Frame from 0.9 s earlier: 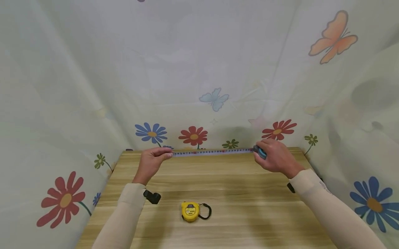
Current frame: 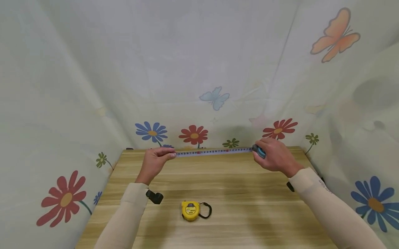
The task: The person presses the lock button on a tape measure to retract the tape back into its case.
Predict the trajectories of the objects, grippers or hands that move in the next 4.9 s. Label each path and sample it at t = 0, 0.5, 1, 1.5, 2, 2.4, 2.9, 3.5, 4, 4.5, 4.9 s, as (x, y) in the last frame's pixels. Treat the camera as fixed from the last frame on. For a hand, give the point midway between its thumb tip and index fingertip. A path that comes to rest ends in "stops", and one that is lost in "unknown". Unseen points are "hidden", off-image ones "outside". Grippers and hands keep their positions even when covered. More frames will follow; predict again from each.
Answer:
left hand: (173, 152) (172, 152) (175, 152) (177, 152) (179, 152) (180, 152) (180, 153) (182, 153) (184, 153) (186, 153) (188, 153)

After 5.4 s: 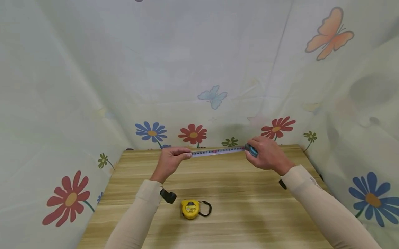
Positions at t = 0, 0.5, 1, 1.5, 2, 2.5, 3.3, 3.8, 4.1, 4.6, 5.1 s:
blue tape measure: (251, 149) (250, 150) (249, 150) (248, 150) (248, 151) (247, 151) (245, 151) (245, 150) (247, 151) (244, 152) (243, 152)
left hand: (188, 152) (190, 153) (191, 153) (192, 153) (194, 153) (194, 153) (198, 152) (199, 151) (201, 152) stops
right hand: (241, 150) (242, 151) (240, 150) (239, 150) (238, 151) (237, 151) (236, 151) (237, 151) (238, 152) (236, 152) (234, 152)

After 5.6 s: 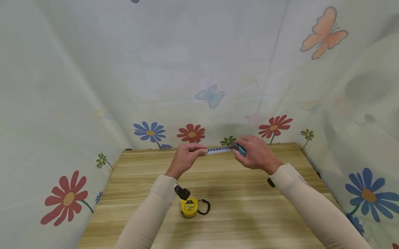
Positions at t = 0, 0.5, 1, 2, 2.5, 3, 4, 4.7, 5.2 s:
blue tape measure: (239, 149) (238, 150) (237, 149) (237, 152) (234, 152) (233, 154) (228, 161) (229, 168) (229, 175)
left hand: (203, 150) (205, 150) (205, 149) (209, 151) (211, 151) (212, 151) (218, 152) (221, 161) (224, 170)
right hand: (231, 150) (229, 150) (229, 150) (228, 152) (226, 153) (224, 153) (219, 159) (219, 166) (220, 173)

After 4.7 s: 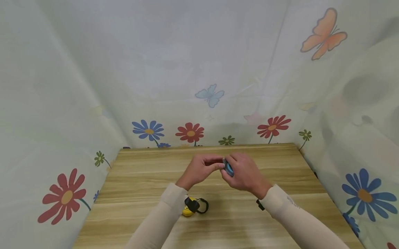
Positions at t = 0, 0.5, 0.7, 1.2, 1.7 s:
blue tape measure: (228, 167) (229, 175) (229, 178) (228, 188) (224, 201)
left hand: (221, 161) (224, 169) (225, 174) (225, 184) (221, 200)
right hand: (219, 166) (219, 172) (219, 177) (219, 186) (217, 200)

